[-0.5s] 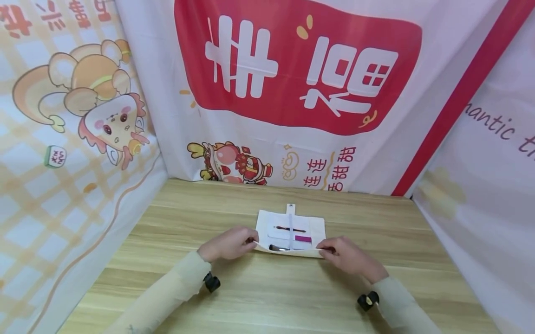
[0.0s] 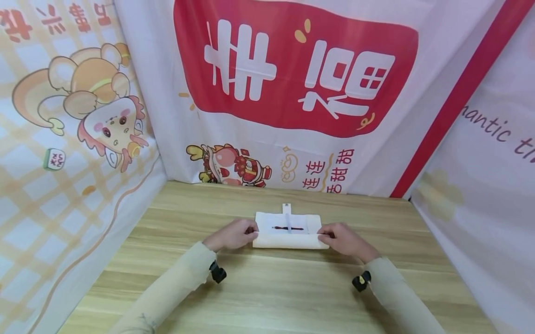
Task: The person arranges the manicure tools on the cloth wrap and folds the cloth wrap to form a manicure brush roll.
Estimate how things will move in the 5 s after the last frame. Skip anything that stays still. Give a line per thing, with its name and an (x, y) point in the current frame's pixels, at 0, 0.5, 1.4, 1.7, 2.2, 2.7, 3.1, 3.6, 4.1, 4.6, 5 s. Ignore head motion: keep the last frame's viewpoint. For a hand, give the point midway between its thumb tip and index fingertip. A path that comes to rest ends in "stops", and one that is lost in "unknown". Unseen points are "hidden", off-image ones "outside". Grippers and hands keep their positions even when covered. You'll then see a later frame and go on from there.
left hand: (253, 235) (253, 233) (276, 247) (277, 246) (275, 246) (266, 241) (267, 239) (265, 227) (264, 224) (276, 233) (276, 235)
right hand: (313, 238) (310, 230) (313, 231) (314, 229) (308, 244) (308, 241) (309, 243) (310, 233) (310, 230) (310, 229) (297, 214)

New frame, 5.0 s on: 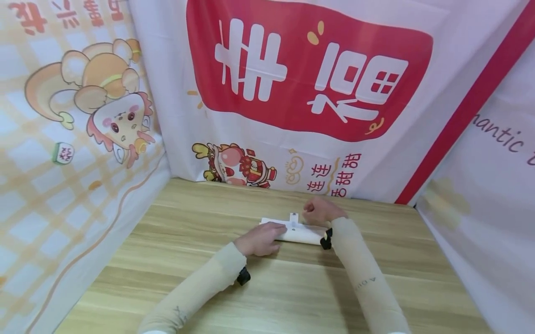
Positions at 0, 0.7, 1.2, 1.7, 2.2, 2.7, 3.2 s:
right hand: (302, 217) (290, 214) (292, 218) (290, 225) (289, 229) (289, 234) (288, 234)

